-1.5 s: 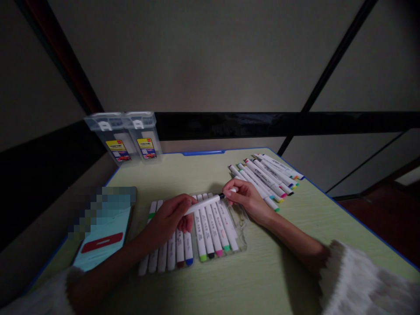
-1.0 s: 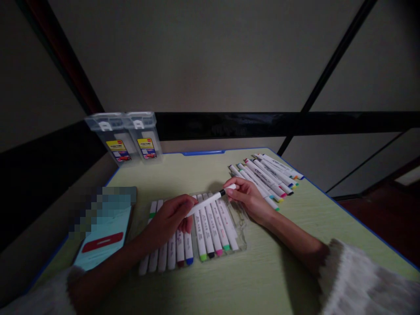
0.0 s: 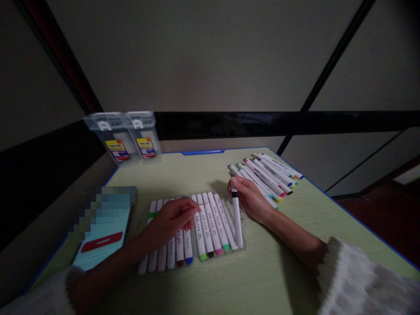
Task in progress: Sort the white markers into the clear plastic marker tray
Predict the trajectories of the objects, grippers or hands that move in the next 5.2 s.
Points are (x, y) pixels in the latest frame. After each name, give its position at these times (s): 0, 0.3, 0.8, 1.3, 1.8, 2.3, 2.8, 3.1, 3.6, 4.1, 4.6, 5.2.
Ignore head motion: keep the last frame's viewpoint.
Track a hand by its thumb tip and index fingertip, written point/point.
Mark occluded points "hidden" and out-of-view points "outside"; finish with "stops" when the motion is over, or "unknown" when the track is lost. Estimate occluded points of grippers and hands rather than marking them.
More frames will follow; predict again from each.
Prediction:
right hand: (231, 180)/(233, 192) (229, 183)/(234, 194) (223, 191)/(226, 193) (221, 193)/(220, 187) (221, 192)/(220, 188) (220, 195)/(218, 189) (220, 197)/(218, 189) (220, 196)/(217, 189) stops

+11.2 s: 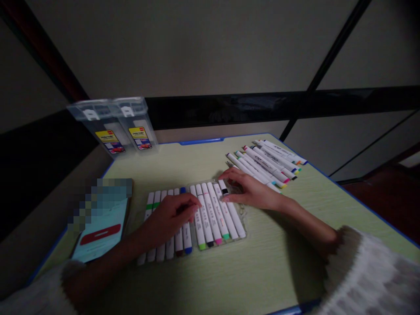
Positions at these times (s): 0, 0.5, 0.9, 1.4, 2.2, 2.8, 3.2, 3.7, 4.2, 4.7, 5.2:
white marker with black band: (232, 208) (232, 209) (231, 209) (231, 209) (231, 209) (231, 209) (231, 209) (229, 208) (235, 206) (243, 205) (244, 204)
white marker with purple band: hidden hidden hidden hidden (160, 225) (160, 225) (160, 225) (162, 227) (171, 223) (177, 219) (177, 219)
clear plastic marker tray: (192, 220) (192, 220) (192, 220) (192, 220) (192, 220) (192, 220) (192, 220) (191, 220) (198, 218) (207, 214) (205, 213)
left hand: (196, 207)/(200, 213) (196, 207)/(199, 214) (197, 207)/(199, 214) (197, 207)/(199, 215) (195, 208)/(198, 214) (194, 209)/(199, 215) (197, 213)/(202, 219) (181, 254)/(186, 213) (169, 260)/(182, 228) (162, 235)/(177, 216) (163, 189)/(176, 190)
right hand: (224, 200)/(218, 182) (222, 200)/(216, 181) (222, 202)/(217, 181) (223, 203)/(216, 183) (222, 202)/(217, 183) (221, 201)/(217, 183) (223, 203)/(216, 186) (218, 249)/(211, 216) (231, 244)/(219, 220) (241, 239)/(229, 216) (204, 263)/(191, 240)

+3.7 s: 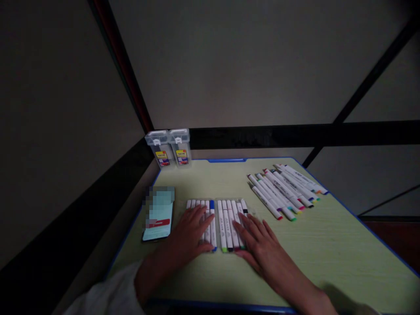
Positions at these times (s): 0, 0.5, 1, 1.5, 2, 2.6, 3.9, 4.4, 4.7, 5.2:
white marker with black band: (248, 221) (253, 220) (260, 221) stops
white marker with purple band: (198, 225) (202, 224) (209, 222) (209, 222) (209, 222) (209, 222) (209, 222) (207, 223) (207, 220) (214, 219)
clear plastic marker tray: (218, 225) (222, 224) (229, 223) stops
left hand: (210, 247)/(215, 218) (200, 251)/(210, 229) (199, 231)/(209, 219) (199, 198)/(207, 200) (204, 205)/(211, 202) (202, 202)/(210, 200) (204, 201)/(210, 199) (205, 199)/(207, 198) (202, 195)/(204, 195) (204, 197)/(204, 196)
right hand: (237, 251)/(233, 225) (247, 250)/(239, 229) (256, 248)/(247, 227) (227, 256)/(219, 238) (225, 250)/(214, 241) stops

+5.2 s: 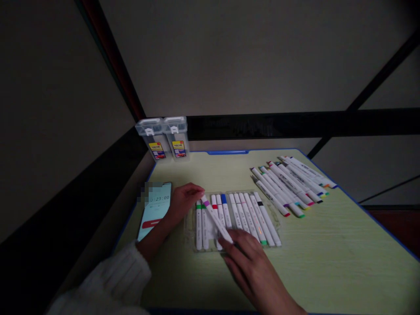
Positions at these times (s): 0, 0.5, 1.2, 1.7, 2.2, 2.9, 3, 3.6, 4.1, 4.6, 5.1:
white marker with black band: (267, 218) (267, 218) (267, 218) (267, 218) (267, 218) (267, 218) (267, 218) (267, 219) (267, 218) (270, 210) (221, 217)
white marker with purple band: (216, 219) (224, 219) (229, 217) (229, 221) stops
left hand: (204, 193)/(204, 192) (212, 200)/(218, 196) (212, 199)/(213, 192) (209, 199)/(210, 193) (208, 198)/(209, 193) (208, 199)/(210, 195) (209, 199)/(210, 195) (210, 199)/(211, 197) (209, 200)/(211, 197) (210, 199)/(210, 196) (209, 194)/(210, 191)
right hand: (229, 256)/(218, 242) (231, 252)/(221, 239) (231, 248)/(225, 230) (269, 193)/(259, 193) (264, 191)/(254, 194) (264, 194)/(255, 195) (263, 194)/(255, 195) (258, 194)/(257, 195) (253, 199)/(256, 198) (258, 186)/(254, 182) (218, 185)/(216, 182)

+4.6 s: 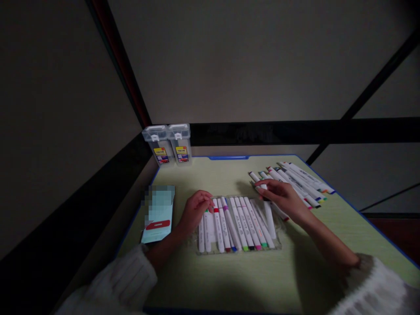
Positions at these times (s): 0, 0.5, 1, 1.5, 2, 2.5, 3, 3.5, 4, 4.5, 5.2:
white marker with black band: (269, 213) (222, 219) (215, 223) stops
white marker with purple band: (230, 223) (230, 223) (230, 223) (230, 223) (230, 226) (222, 226) stops
left hand: (212, 202)/(212, 199) (211, 197)/(212, 194) (208, 195)/(209, 193) (204, 194)/(205, 189) (205, 195)/(208, 192) (200, 204)/(209, 202) (203, 203)/(211, 201) (211, 204)/(211, 203) (209, 206)/(211, 204) (211, 208)/(212, 200) (214, 227)/(214, 207)
right hand: (258, 190)/(254, 187) (219, 189)/(218, 186) (211, 201)/(214, 199) (210, 223)/(205, 198) (210, 220)/(206, 199) (219, 206)/(210, 201) (218, 205)/(210, 200) (219, 200)/(209, 197) (216, 205)/(209, 200) (224, 196)/(218, 194) (225, 196)/(221, 193)

